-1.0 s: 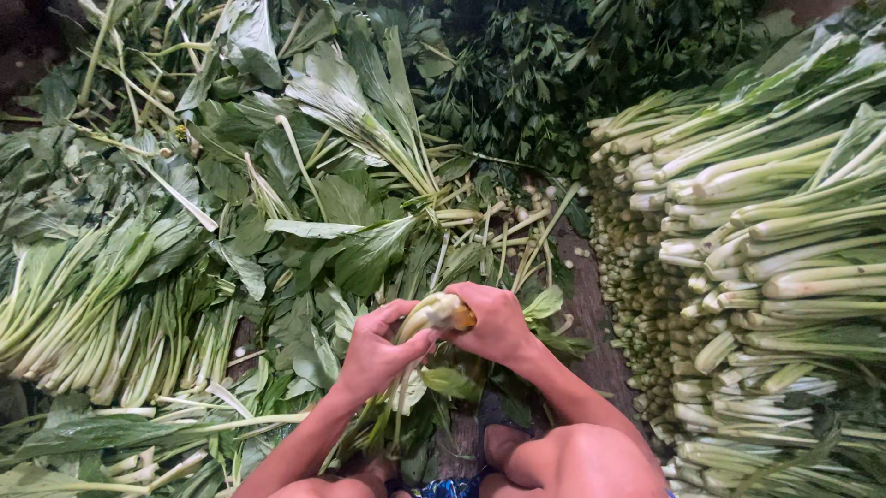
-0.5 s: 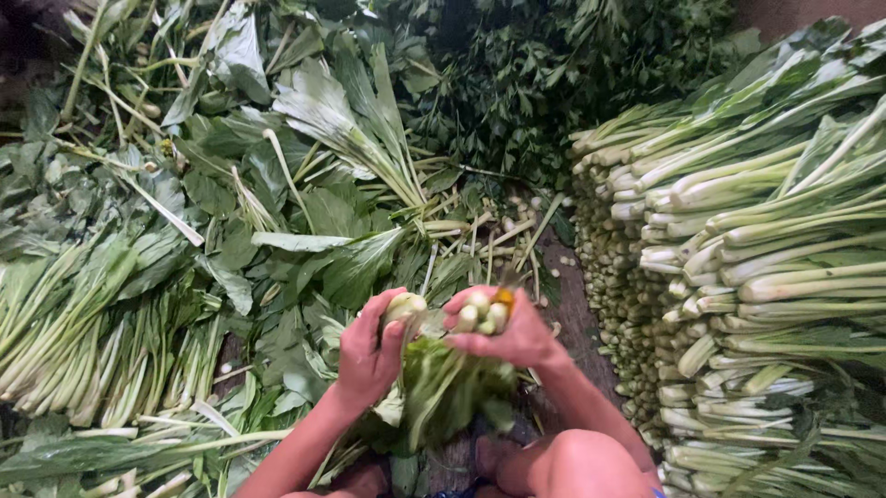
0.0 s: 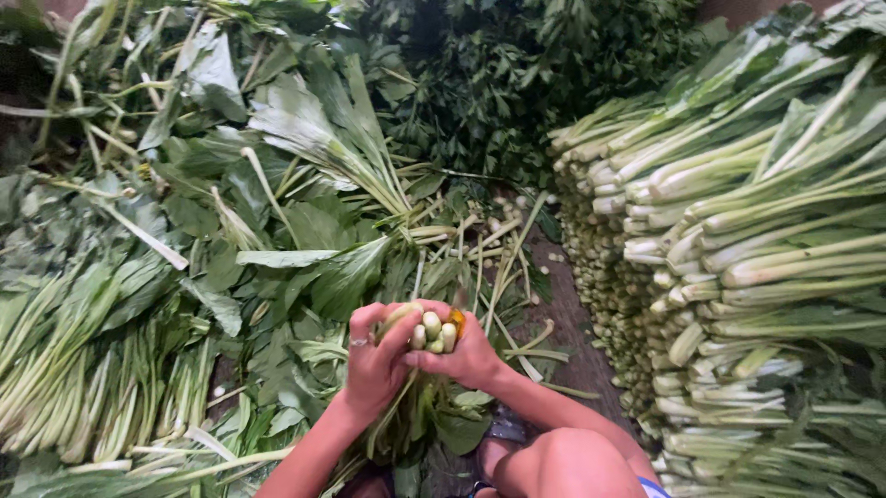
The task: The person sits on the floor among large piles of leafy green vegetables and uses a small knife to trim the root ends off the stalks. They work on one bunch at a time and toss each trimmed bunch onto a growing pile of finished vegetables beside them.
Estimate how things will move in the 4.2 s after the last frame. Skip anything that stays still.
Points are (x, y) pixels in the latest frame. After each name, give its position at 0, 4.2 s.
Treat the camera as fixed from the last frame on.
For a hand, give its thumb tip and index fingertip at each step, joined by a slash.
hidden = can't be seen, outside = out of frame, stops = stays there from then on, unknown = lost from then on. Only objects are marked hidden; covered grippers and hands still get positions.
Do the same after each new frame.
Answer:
left hand: (410, 339)/(410, 314) (285, 262)/(276, 242)
right hand: (409, 361)/(405, 312) (666, 255)/(666, 243)

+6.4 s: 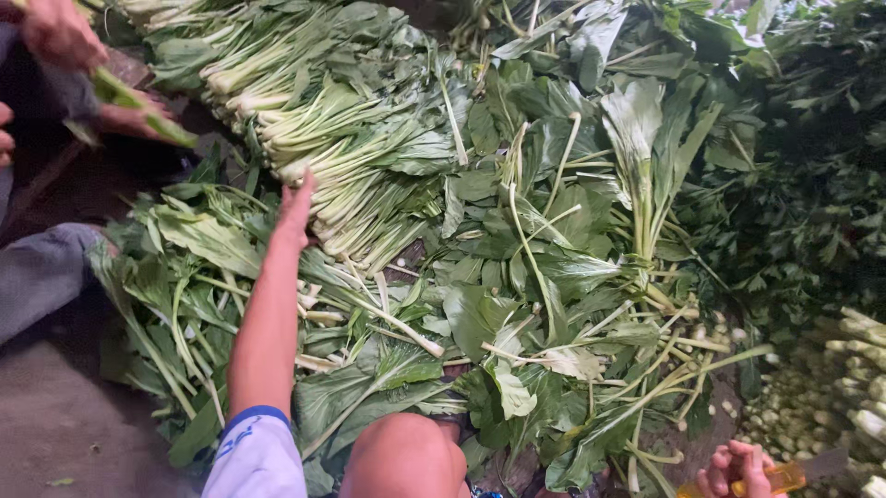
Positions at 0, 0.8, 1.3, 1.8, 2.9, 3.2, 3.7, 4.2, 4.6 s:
small knife with orange handle: (782, 479) (759, 478) (757, 494) (744, 493) (683, 494) outside (666, 494) (649, 482) (639, 449)
large bundle of leafy greens: (377, 191) (370, 182) (377, 179) (384, 181) (503, 248) (584, 316) stops
handful of leafy green stalks: hidden hidden hidden hidden hidden hidden hidden (466, 285) (485, 288)
left hand: (308, 167)/(287, 178) (338, 192)/(327, 187) (374, 205)/(321, 170) (370, 223)/(360, 197) (505, 329)/(518, 331) (501, 363)/(500, 362) (520, 321)/(526, 302) (521, 316)/(522, 287) (561, 340)/(554, 311)
right hand: (763, 443)/(737, 440) (742, 451)/(721, 445) (737, 469)/(717, 464) (719, 467)/(707, 460) (667, 476)/(655, 466) (665, 482)/(651, 472) (651, 483)/(646, 463) (639, 473)/(628, 456) (630, 440)/(608, 428)

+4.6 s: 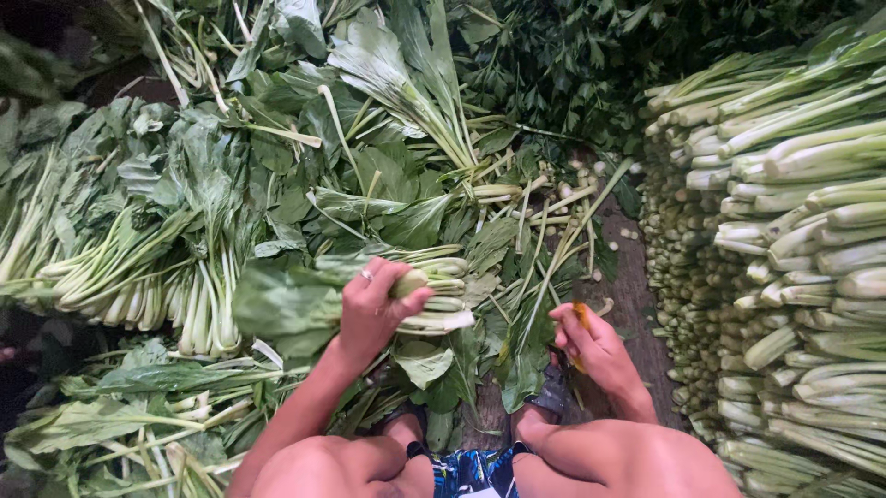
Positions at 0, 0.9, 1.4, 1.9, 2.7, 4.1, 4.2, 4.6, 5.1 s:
small knife with orange handle: (581, 318) (464, 324) (482, 329) (497, 333) (701, 297) (521, 312) (528, 311) (698, 297) (664, 307)
handful of leafy green stalks: (332, 297) (356, 351) (360, 352) (401, 364) (624, 340) (514, 344) (517, 342) (581, 331) (588, 343)
left hand: (431, 291)/(409, 272) (455, 330)/(445, 311) (457, 325)/(443, 314) (413, 293)/(410, 295) (446, 304)/(436, 297) (463, 308)/(469, 292) (473, 313)/(474, 285) (476, 343)/(478, 338) (448, 258)/(440, 253)
right hand: (568, 317)/(551, 319) (478, 329)/(480, 327) (481, 315)/(485, 324) (476, 355)/(472, 344) (639, 299)/(647, 302) (492, 327)/(504, 318) (496, 333)/(500, 319) (634, 301)/(640, 299) (602, 316)/(611, 310)

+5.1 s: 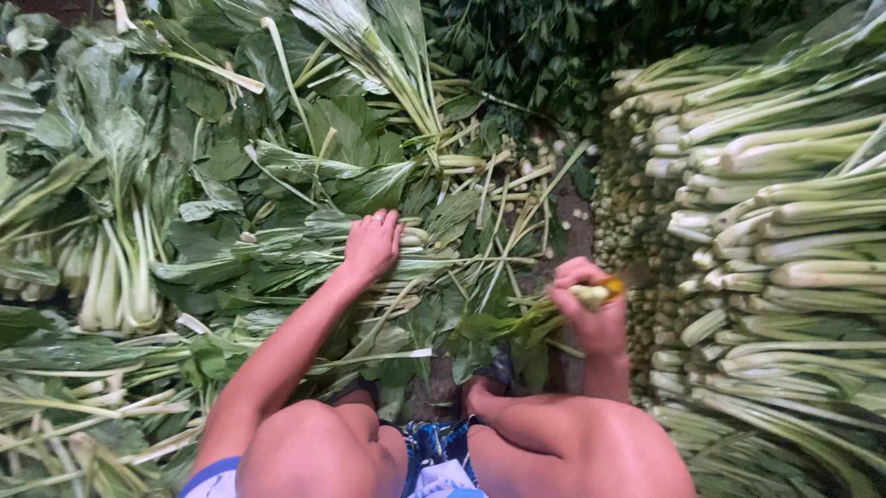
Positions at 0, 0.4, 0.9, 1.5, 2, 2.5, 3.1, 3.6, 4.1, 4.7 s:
small knife with orange handle: (612, 286) (548, 291) (487, 284) (512, 277) (520, 288) (772, 312) (602, 290) (511, 278) (479, 280) (540, 246)
handful of leafy green stalks: (540, 318) (515, 305) (475, 317) (493, 314) (470, 312) (611, 291) (567, 295) (493, 291) (470, 306) (512, 280)
left hand: (401, 228)/(393, 222) (410, 236)/(407, 224) (443, 267)/(457, 262) (440, 273)/(453, 265) (449, 282)/(457, 263) (358, 245)/(348, 232) (393, 227)/(381, 203) (421, 254)/(429, 236) (435, 275)/(447, 264) (418, 270)/(432, 250)
right hand: (555, 293)/(564, 287) (511, 292)/(520, 284) (468, 291)/(479, 277) (470, 297)/(480, 284) (481, 306)/(480, 294) (707, 294)/(714, 284) (550, 279)/(562, 270) (478, 278)/(491, 261) (460, 287)/(471, 262) (491, 263)/(502, 252)

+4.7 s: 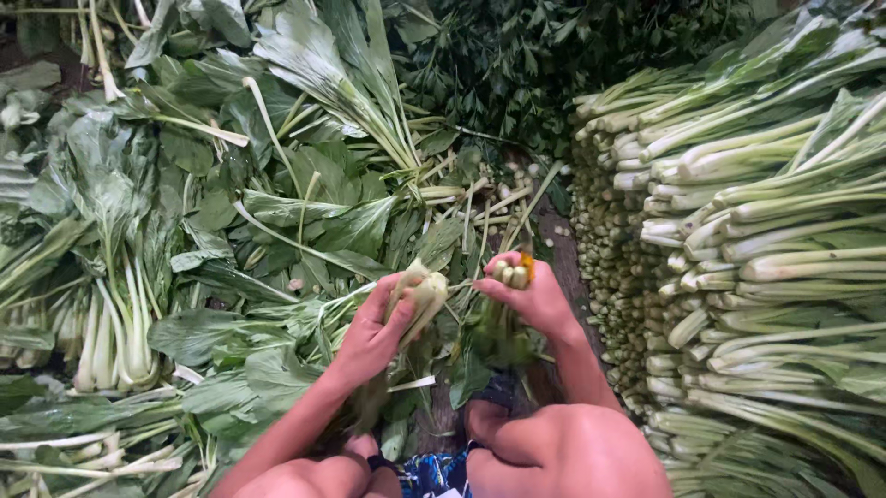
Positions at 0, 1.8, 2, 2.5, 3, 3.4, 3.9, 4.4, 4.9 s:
small knife with orange handle: (526, 266) hidden outside (822, 230) (639, 264) (489, 297) (480, 297) (479, 300) (463, 299)
handful of leafy green stalks: (503, 302) hidden outside (843, 222) (791, 226) (791, 226) hidden hidden hidden
thin leafy green stalk: hidden hidden hidden hidden (340, 304) (366, 304) (353, 299) (317, 265) (317, 265)
small bunch of leafy green stalks: hidden hidden hidden hidden hidden hidden hidden (390, 307) (398, 326)
left hand: (410, 301)/(422, 280) (328, 331)/(325, 314) (344, 343)/(340, 323) (367, 347)/(367, 340) (403, 290)/(395, 289) (395, 283)/(400, 280) (392, 270)/(394, 255) (405, 298)/(400, 291) (406, 293)/(418, 285)

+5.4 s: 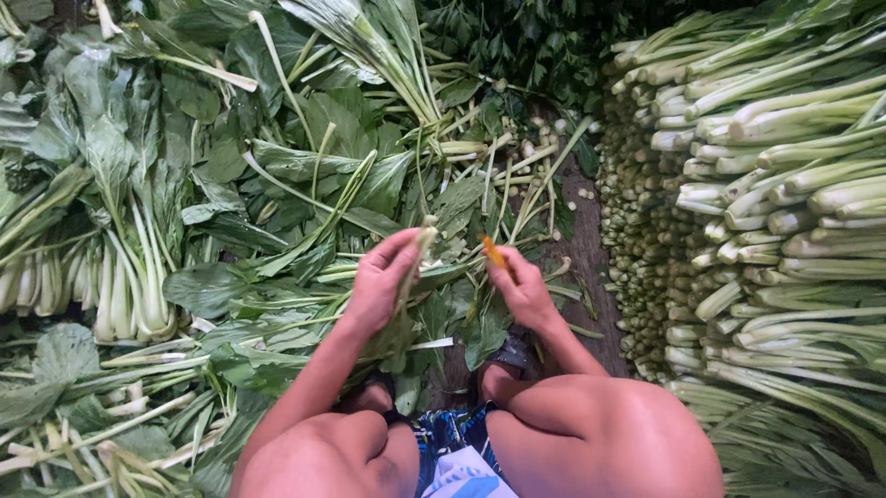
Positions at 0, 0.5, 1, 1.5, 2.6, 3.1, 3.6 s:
small knife with orange handle: (494, 253) (513, 250) (647, 233) (526, 267) (510, 249) (510, 244) (766, 200)
small bunch of leafy green stalks: (408, 284) (459, 295) (549, 280) (522, 293) (513, 289) (435, 280) (555, 252)
left hand: (412, 251)/(423, 240) (414, 258)/(414, 237) (406, 276)/(402, 257) (402, 266)/(390, 229) (409, 270)/(411, 243) (407, 253)/(412, 240) (379, 252)/(380, 231)
right hand: (488, 270)/(485, 252) (496, 270)/(491, 265) (596, 244)/(601, 245) (499, 282)/(517, 272) (479, 273)/(495, 263) (470, 275)/(467, 246) (671, 246)/(656, 201)

